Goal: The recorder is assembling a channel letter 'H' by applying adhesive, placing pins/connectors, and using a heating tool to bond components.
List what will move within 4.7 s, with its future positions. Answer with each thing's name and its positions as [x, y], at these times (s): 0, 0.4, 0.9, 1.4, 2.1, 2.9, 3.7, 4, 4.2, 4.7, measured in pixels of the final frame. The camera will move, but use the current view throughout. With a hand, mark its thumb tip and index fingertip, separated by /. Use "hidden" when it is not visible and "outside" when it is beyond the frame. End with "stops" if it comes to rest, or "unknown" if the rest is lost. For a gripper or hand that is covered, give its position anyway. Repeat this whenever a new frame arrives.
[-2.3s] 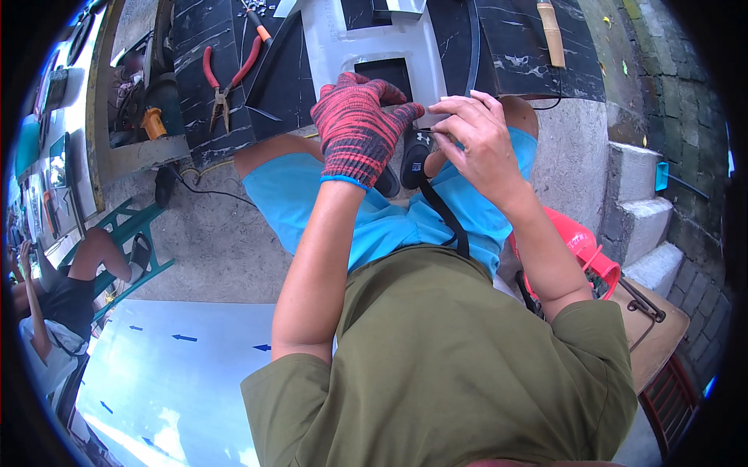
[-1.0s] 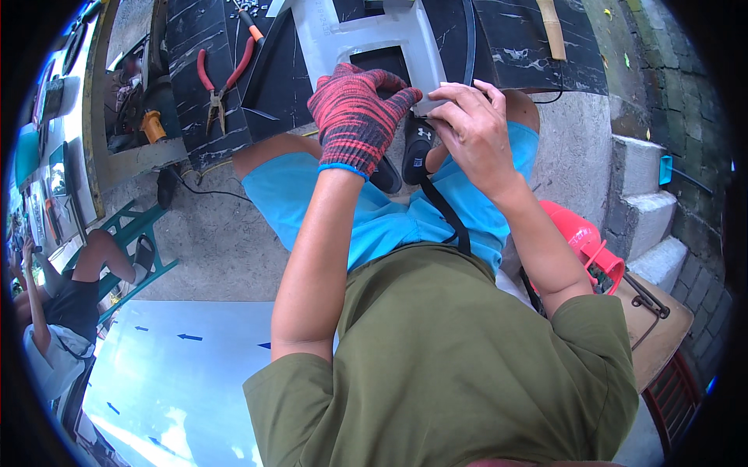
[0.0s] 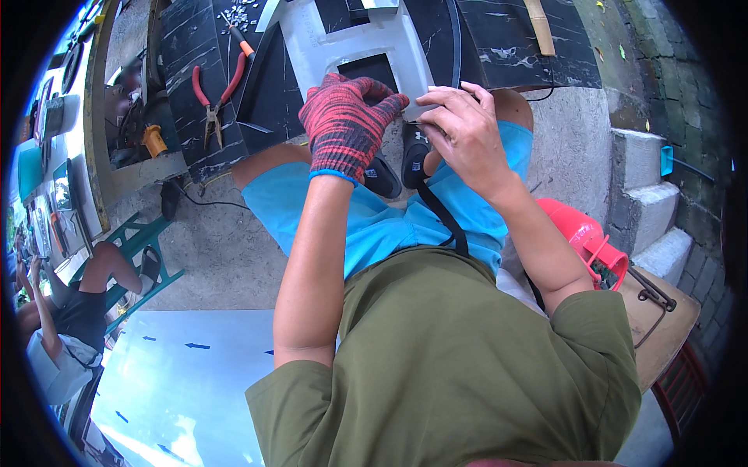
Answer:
left hand: [402, 105]/[382, 97] [391, 111]/[373, 101] [392, 117]/[374, 108] [387, 118]/[373, 108] [391, 116]/[377, 105] [400, 111]/[380, 103] [391, 116]/[406, 113] [393, 117]/[407, 112] stops

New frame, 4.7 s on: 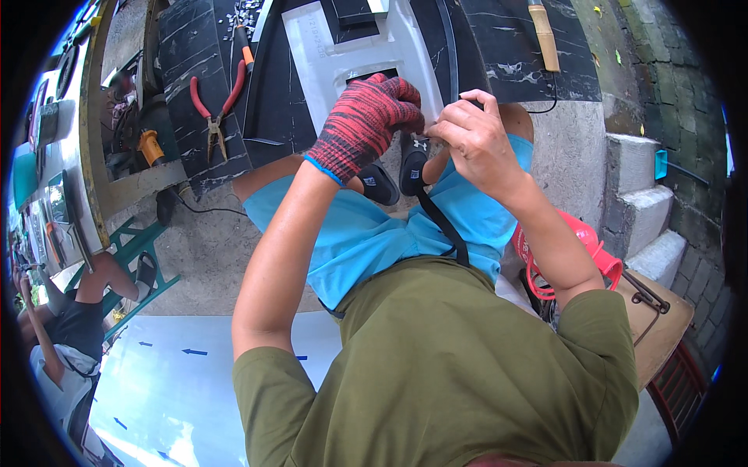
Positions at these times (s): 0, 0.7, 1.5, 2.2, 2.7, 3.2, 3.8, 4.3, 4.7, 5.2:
left hand: [401, 125]/[415, 121] [368, 100]/[364, 71] [354, 113]/[346, 100] [398, 128]/[383, 117] [404, 130]/[387, 118] [406, 125]/[387, 107] [388, 128]/[384, 117] [405, 152]/[394, 114] [421, 146]/[408, 101] [422, 145]/[411, 102]

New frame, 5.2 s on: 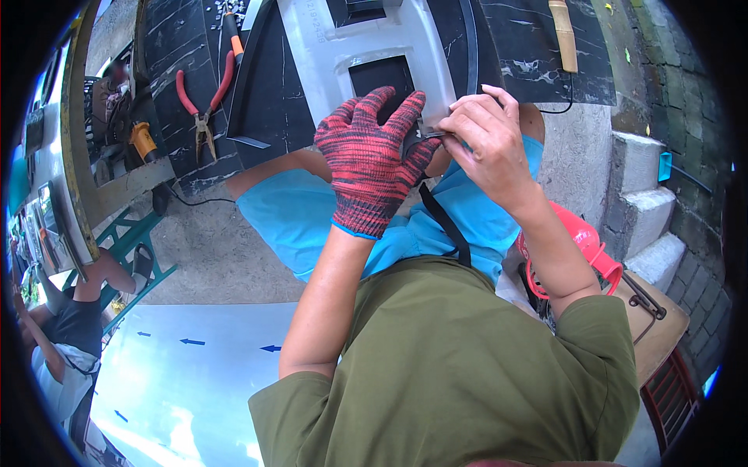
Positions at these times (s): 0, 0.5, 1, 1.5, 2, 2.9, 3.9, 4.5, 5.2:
bent black metal edging strip: [471, 46] [472, 44] [472, 44] [471, 28] stops
tiny metal connector tab: hidden hidden hidden hidden hidden hidden hidden outside [425, 43]
left hand: [428, 144]/[417, 98] [427, 141]/[419, 98] [427, 143]/[418, 99] [433, 139]/[418, 95] [428, 133]/[424, 96] [420, 134]/[429, 94] [420, 134]/[430, 93] [418, 135]/[429, 94] [404, 134]/[422, 96]
right hand: [446, 139]/[444, 128] [451, 139]/[449, 128] [450, 138]/[448, 130] [451, 136]/[453, 118] outside outside outside outside [431, 46]/[429, 34]

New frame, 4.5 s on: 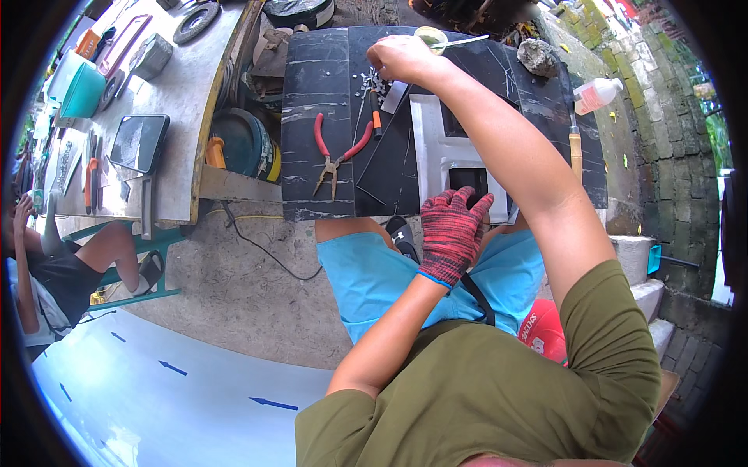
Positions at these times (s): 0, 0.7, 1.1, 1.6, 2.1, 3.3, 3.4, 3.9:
bent black metal edging strip: [523, 155] [523, 155] [523, 155] [523, 155] [525, 171] [544, 182] stops
tiny metal connector tab: [373, 68] [495, 161] [484, 194] [483, 198] [483, 198] [483, 198] [483, 198] hidden
thin metal adhesive applicator: [463, 41] hidden hidden hidden hidden hidden hidden [435, 38]
left hand: [476, 224]/[490, 197] [466, 223]/[485, 197] [458, 213]/[480, 196] [465, 210]/[473, 196] [474, 214]/[458, 202] stops
right hand: [387, 70]/[379, 65] [498, 164]/[497, 156] [491, 200]/[493, 191] [493, 227]/[493, 223] [494, 227]/[495, 225] [522, 188]/[524, 178] [528, 141]/[526, 129] [437, 39]/[442, 46]

